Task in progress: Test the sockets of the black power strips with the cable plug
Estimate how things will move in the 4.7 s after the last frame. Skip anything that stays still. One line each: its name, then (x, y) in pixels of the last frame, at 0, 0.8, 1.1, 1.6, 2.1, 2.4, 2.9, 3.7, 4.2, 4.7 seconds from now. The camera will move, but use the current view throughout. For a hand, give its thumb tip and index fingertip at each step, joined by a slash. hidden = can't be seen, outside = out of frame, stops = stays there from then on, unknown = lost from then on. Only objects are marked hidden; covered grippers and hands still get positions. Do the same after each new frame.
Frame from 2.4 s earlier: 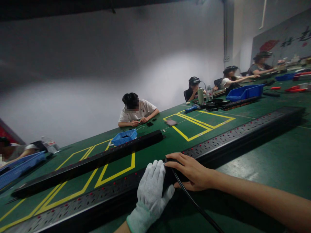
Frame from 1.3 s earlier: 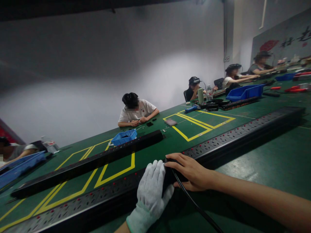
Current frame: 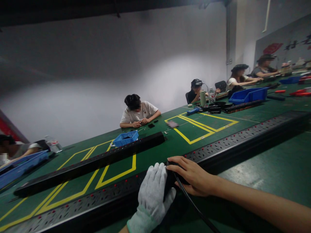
black cable plug: (170, 166) (172, 169) (172, 168) (170, 168) (168, 166) (168, 165) (169, 169) (171, 170) (169, 170) (164, 150)
left hand: (169, 187)/(166, 169) (169, 187)/(167, 170) (169, 186)/(167, 170) (169, 186)/(166, 170) (169, 186)/(166, 169) (168, 185)/(166, 170) (168, 186)/(166, 170) (163, 187)/(156, 176) (155, 191)/(149, 179) (155, 192)/(152, 179)
right hand: (180, 182)/(168, 169) (180, 182)/(168, 170) (180, 181)/(168, 169) (180, 181)/(167, 169) (180, 181)/(168, 169) (180, 180)/(167, 169) (180, 180)/(168, 166) (180, 179)/(168, 166) (175, 170)/(168, 160) (169, 148)/(167, 143)

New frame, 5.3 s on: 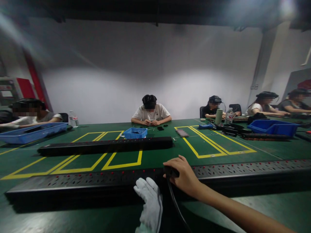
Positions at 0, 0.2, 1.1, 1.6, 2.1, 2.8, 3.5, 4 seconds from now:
black cable plug: (170, 172) (169, 174) (218, 172) (218, 172) (218, 172) (213, 167) (216, 169) (216, 169)
long black power strip: (175, 180) (175, 180) (182, 178) (189, 174) (186, 174) (183, 173) stops
left hand: (150, 193)/(155, 181) (150, 192)/(153, 181) (150, 186)/(143, 168) (172, 182)/(158, 165) unknown
right hand: (167, 175)/(164, 165) (171, 178)/(166, 166) (203, 182)/(203, 166) (217, 175)/(213, 162) (216, 178)/(210, 155) (187, 167)/(190, 165) stops

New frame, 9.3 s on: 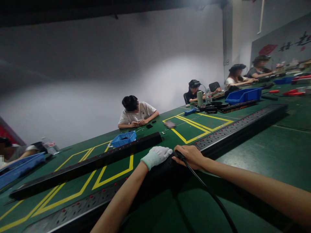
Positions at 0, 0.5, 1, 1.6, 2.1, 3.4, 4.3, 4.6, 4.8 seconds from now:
left hand: (170, 153)/(168, 153) (168, 153)/(168, 153) (169, 150)/(166, 152) (171, 149)/(168, 152) (172, 148)/(167, 152) (170, 150)/(167, 151) (169, 153)/(166, 151) (167, 158)/(169, 155) (163, 165)/(165, 158)

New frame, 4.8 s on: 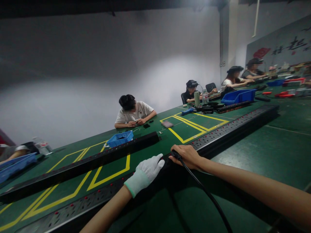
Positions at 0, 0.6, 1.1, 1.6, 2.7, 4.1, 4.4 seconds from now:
black cable plug: (176, 155) (176, 154) (176, 154) (176, 154) (176, 154) (164, 155) (167, 160)
left hand: (160, 165)/(162, 157) (168, 181)/(167, 163) (168, 185)/(171, 172) (168, 185)/(172, 173) (168, 186)/(172, 175) (175, 197)/(179, 192) (174, 196)/(180, 192)
right hand: (171, 156)/(173, 152) (171, 156)/(173, 152) (171, 156)/(173, 152) (171, 157)/(173, 152) (171, 158)/(173, 152) (158, 156)/(162, 154) (161, 159)/(164, 156)

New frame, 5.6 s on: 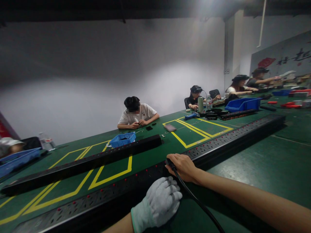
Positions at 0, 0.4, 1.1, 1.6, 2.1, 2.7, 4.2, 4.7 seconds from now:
left hand: (179, 201)/(182, 196) (178, 196)/(181, 192) (175, 195)/(179, 192) (176, 195)/(178, 193) (175, 195)/(180, 192) (176, 194)/(180, 193) (171, 196)/(176, 195) (170, 198)/(174, 194)
right hand: (168, 165)/(168, 160) (168, 165)/(168, 160) (168, 165)/(168, 160) (167, 167)/(168, 160) (167, 168)/(169, 160) (167, 167)/(168, 159) (164, 161)/(168, 157) (165, 157)/(169, 156)

